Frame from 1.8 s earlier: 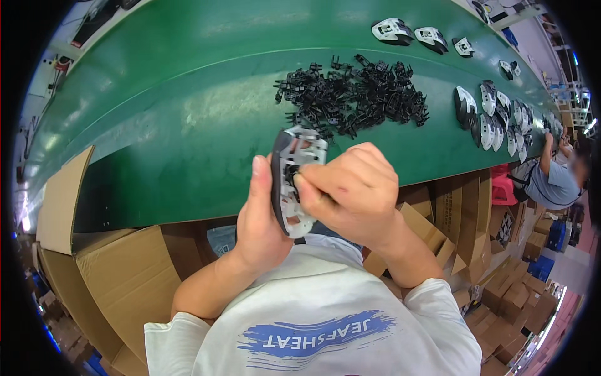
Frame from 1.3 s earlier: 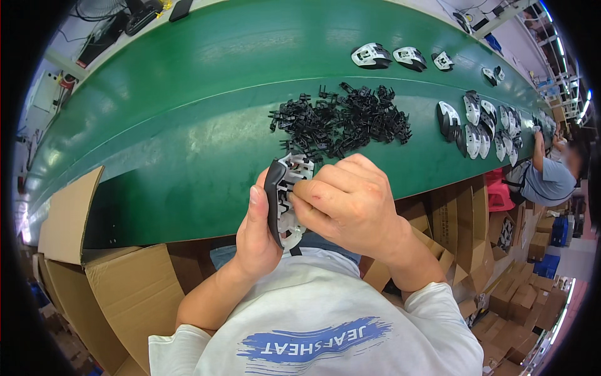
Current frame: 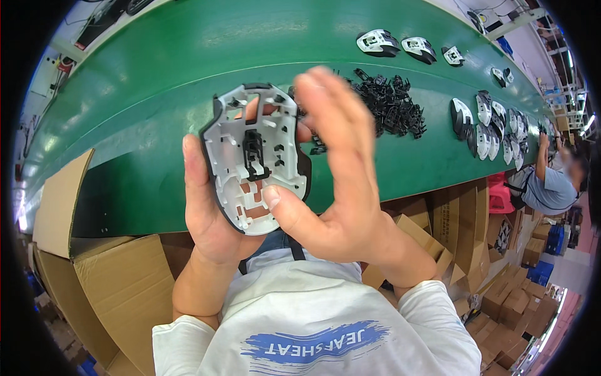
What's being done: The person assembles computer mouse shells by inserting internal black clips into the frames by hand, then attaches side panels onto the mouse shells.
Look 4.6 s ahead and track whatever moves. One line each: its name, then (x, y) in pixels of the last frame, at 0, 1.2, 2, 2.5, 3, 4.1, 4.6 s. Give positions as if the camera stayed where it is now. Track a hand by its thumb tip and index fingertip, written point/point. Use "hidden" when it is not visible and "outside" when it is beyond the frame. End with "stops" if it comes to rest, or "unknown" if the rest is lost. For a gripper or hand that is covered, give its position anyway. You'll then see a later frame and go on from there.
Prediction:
black and white mouse shell: (255, 158) (277, 177) (274, 186) (286, 195) (287, 200) (290, 171) (277, 175)
black plastic clip: (254, 155) (277, 177) (275, 183) (284, 194) (290, 198) hidden (274, 172)
left hand: (176, 140)/(256, 99) (269, 199)/(258, 146) (265, 201)/(258, 162) (279, 226)/(273, 161) (274, 223)/(287, 169) (275, 181)/(280, 142) (254, 182)/(259, 141)
right hand: (280, 193)/(300, 101) (290, 190)/(297, 130) (292, 196)/(289, 147) (301, 207)/(300, 145) (308, 199)/(315, 141) (300, 226)/(287, 202) (292, 222)/(278, 201)

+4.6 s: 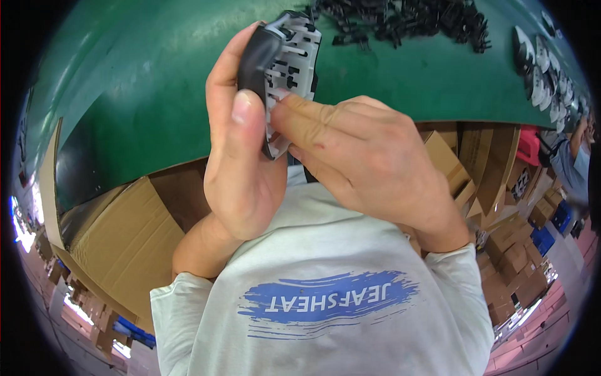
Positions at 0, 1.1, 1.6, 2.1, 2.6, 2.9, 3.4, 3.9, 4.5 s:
black and white mouse shell: (279, 80) (59, 204) hidden hidden hidden hidden hidden hidden hidden
black and white mouse shell: hidden outside outside outside outside hidden (276, 65) (308, 101) (309, 107)
black plastic clip: hidden hidden hidden hidden (488, 49) (496, 61) (300, 101) (303, 95) (307, 104)
left hand: (234, 98)/(248, 29) (66, 243)/(53, 152) (85, 250)/(80, 247) unknown
right hand: (308, 148)/(285, 120) (426, 67)/(422, 48) (483, 58)/(489, 46) (479, 55)/(482, 51) (486, 57)/(488, 54) (499, 75)/(501, 75) (307, 119)/(321, 100) (334, 94)/(353, 98) (328, 99)/(338, 97)

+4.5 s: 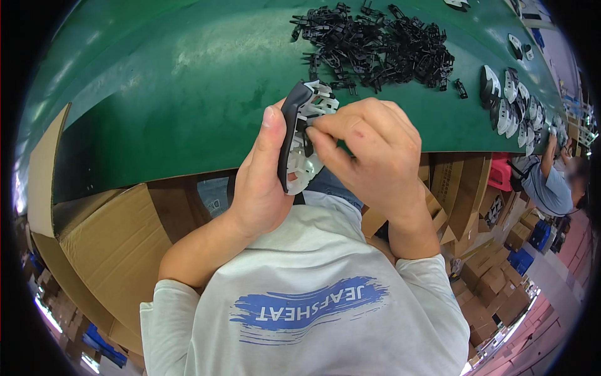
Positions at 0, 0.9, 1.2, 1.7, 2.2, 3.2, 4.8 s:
black and white mouse shell: (303, 134) (306, 141) (305, 133) (309, 143) (317, 133) (311, 140) hidden
black plastic clip: (304, 132) (307, 132) (307, 130) (305, 141) (320, 132) (313, 141) hidden
left hand: (254, 106)/(314, 95) (270, 110)/(318, 101) (268, 102)/(320, 95) (266, 108)/(322, 106) (305, 155)/(311, 107) (294, 154)/(298, 106) unknown
right hand: (320, 128)/(329, 127) (325, 140)/(329, 138) (328, 135)/(328, 128) (323, 134)/(326, 99) (332, 136)/(347, 83) (322, 153)/(331, 101) (462, 102)/(463, 98)

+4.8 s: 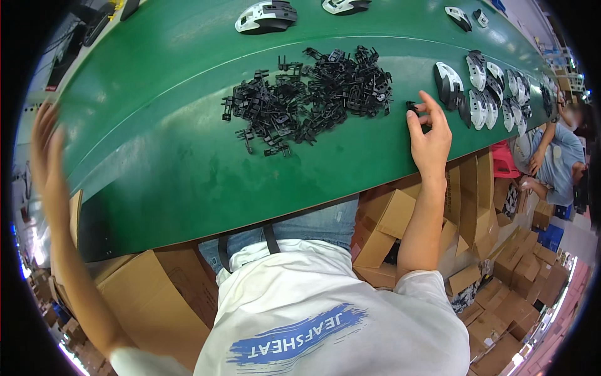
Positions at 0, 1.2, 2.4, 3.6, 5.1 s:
black and white mouse shell: (266, 17) (199, 190) (233, 196) (254, 204) (261, 207)
black plastic clip: (413, 108) (184, 197) (223, 208) (249, 202) (256, 203)
left hand: (56, 128)/(50, 103) (156, 195)/(183, 158) (193, 191)/(226, 161) (221, 196)/(249, 170) (227, 195)/(256, 173)
right hand: (414, 111)/(415, 106) (209, 189)/(209, 184) (246, 196)/(248, 195) (265, 202)/(273, 204) (275, 204)/(271, 209)

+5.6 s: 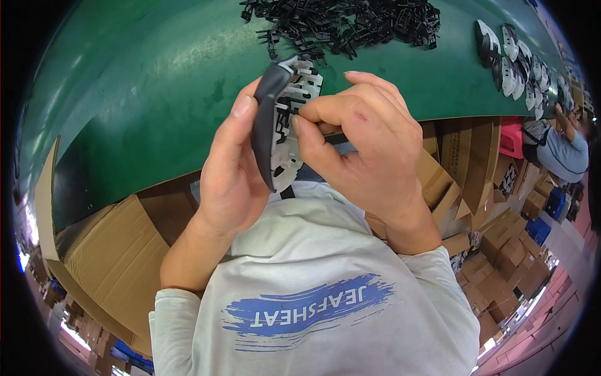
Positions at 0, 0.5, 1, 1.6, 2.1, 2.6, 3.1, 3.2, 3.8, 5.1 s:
black and white mouse shell: (282, 122) (287, 123) (286, 122) (295, 127) (290, 111) (280, 108) (288, 95) (267, 113) hidden hidden
black plastic clip: (284, 120) (285, 120) (282, 118) (289, 124) (288, 108) (277, 105) (286, 92) (266, 109) hidden hidden
left hand: (232, 101)/(287, 72) (233, 99)/(289, 73) (230, 103)/(287, 75) (242, 102)/(302, 83) (277, 140)/(280, 90) (263, 126)/(265, 88) (269, 118)/(268, 77) (257, 139)/(247, 88) unknown
right hand: (304, 119)/(311, 115) (306, 120)/(315, 121) (302, 126)/(310, 112) (304, 124)/(324, 55) (302, 106)/(311, 56) (288, 123)/(298, 49) (295, 119)/(308, 38) (276, 138)/(290, 47) (453, 45)/(458, 32) (423, 41)/(428, 33)

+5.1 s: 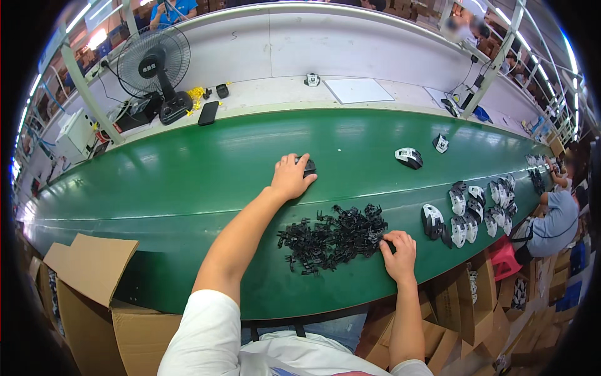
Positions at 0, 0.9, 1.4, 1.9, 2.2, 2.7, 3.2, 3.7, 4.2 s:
black and white mouse shell: (304, 166) (230, 230) (263, 260) (270, 263) (278, 276) (281, 280) (283, 291) (274, 285) (279, 283)
black plastic clip: hidden (392, 236) (277, 290) (282, 267) (277, 275) (279, 280) (282, 287) (274, 280) (280, 278)
left hand: (312, 177)/(303, 153) (236, 238)/(220, 217) (240, 259)/(262, 247) (245, 262)/(272, 248) (250, 274)/(274, 262) (259, 279)/(283, 269) (255, 282)/(280, 276) (268, 290)/(270, 270) (270, 288)/(270, 269)
right hand: (382, 243)/(385, 236) (395, 238)/(396, 237) (287, 292)/(285, 283) (291, 272)/(295, 257) (285, 273)/(288, 273) (288, 282)/(291, 282) (287, 284)/(294, 262) (279, 290)/(279, 260) (287, 294)/(293, 246)

